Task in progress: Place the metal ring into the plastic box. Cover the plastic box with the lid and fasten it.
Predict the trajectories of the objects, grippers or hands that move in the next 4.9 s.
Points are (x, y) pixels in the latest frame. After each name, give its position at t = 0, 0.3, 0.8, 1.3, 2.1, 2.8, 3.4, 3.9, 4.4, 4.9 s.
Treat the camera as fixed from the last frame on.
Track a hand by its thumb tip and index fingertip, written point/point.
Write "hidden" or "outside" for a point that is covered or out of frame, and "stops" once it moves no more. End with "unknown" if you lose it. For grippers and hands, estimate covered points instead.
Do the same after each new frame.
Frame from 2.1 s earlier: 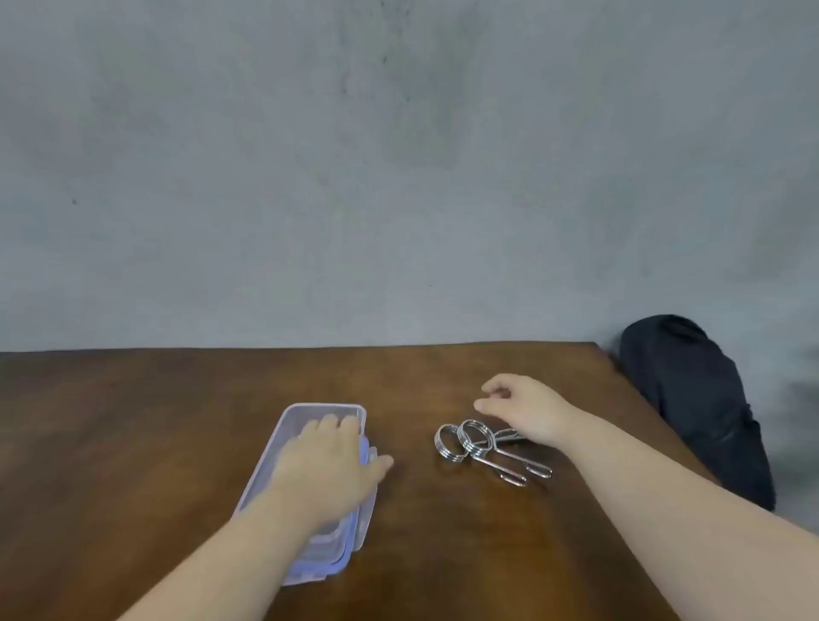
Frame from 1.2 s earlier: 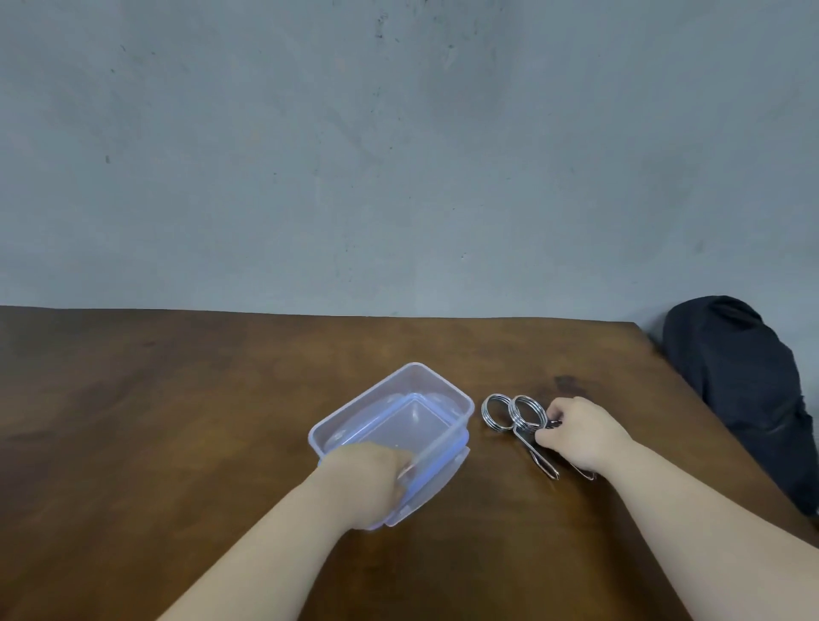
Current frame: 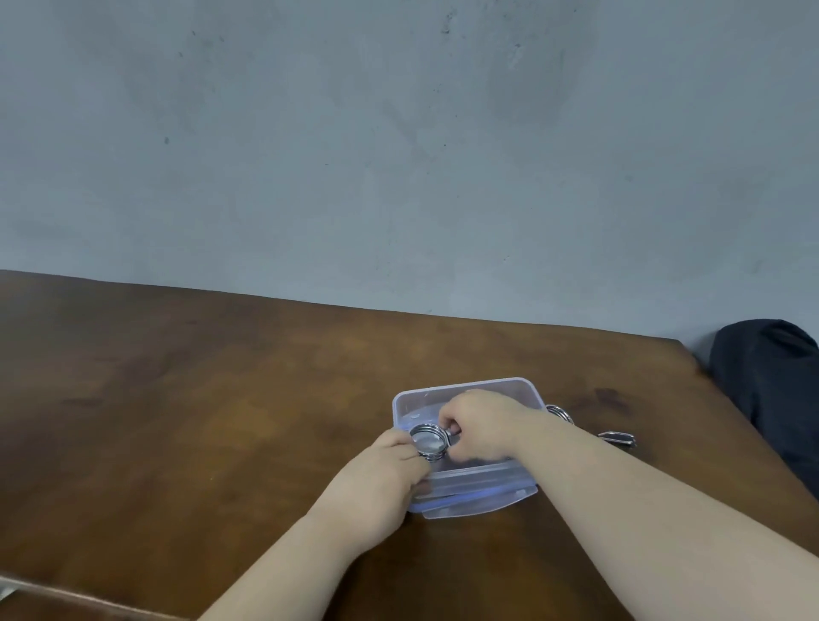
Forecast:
clear plastic box: (470, 438) (469, 437) (480, 438) (486, 438) (484, 445) (484, 445) (487, 444) (544, 385) (561, 386) (517, 426)
metal spring ring clip: (450, 439) (446, 445) (457, 448) (457, 448) (457, 448) (457, 448) (457, 448) (505, 392) (524, 385) (482, 431)
metal spring ring clip: (584, 429) (584, 429) (584, 429) (590, 438) (472, 439) (470, 446) (479, 443) (534, 391) (549, 387) (506, 428)
left hand: (425, 474)/(418, 494) (420, 477)/(422, 491) (429, 475)/(418, 491) (430, 474)/(422, 492) (423, 477)/(416, 492) (426, 477)/(420, 496) (439, 476)/(429, 486) (469, 526)/(452, 476) (430, 472)/(434, 481) (426, 381)/(422, 402)
right hand: (453, 455)/(453, 444) (442, 461)/(444, 447) (567, 382)/(554, 370) (580, 462)/(587, 434) (489, 457)/(463, 431) (479, 466)/(467, 437) (505, 481)/(534, 482) (560, 422)/(587, 434) (571, 419)/(602, 430) (544, 457)/(547, 472)

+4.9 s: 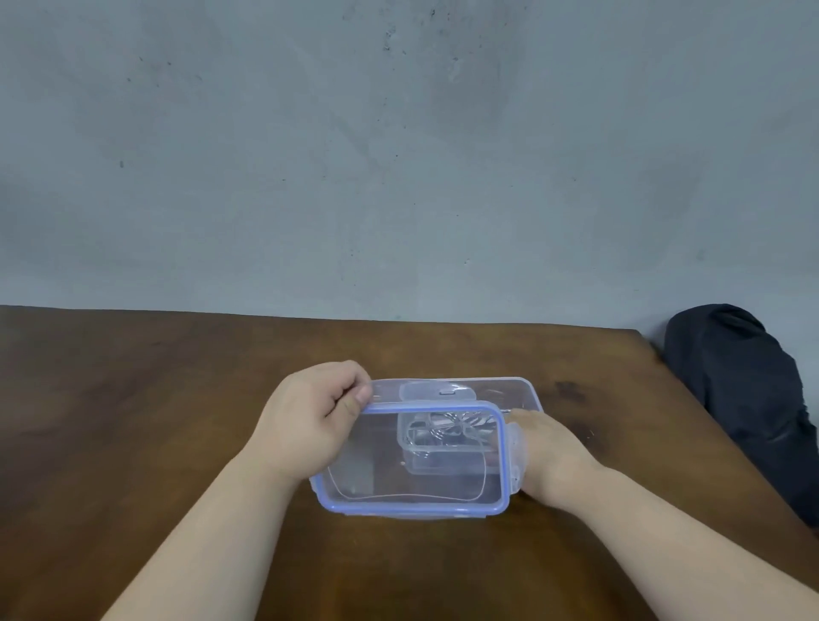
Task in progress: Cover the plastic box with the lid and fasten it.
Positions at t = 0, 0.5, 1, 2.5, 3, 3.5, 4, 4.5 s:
clear lid with blue rim: (413, 455) (449, 425) (482, 406) (469, 418) stops
left hand: (364, 385)/(361, 406) (407, 355)/(404, 372) (428, 392)/(424, 363) (405, 401)/(402, 384) (428, 389)/(410, 373) (419, 391)/(411, 370) (422, 397)/(415, 370) (457, 471)/(464, 384)
right hand: (497, 451)/(500, 466) (539, 383)/(515, 392) (540, 382)/(543, 400) (501, 383)/(507, 361) (489, 373)/(504, 380) (497, 386)/(491, 367) (511, 396)/(499, 372) (508, 400)/(496, 377)

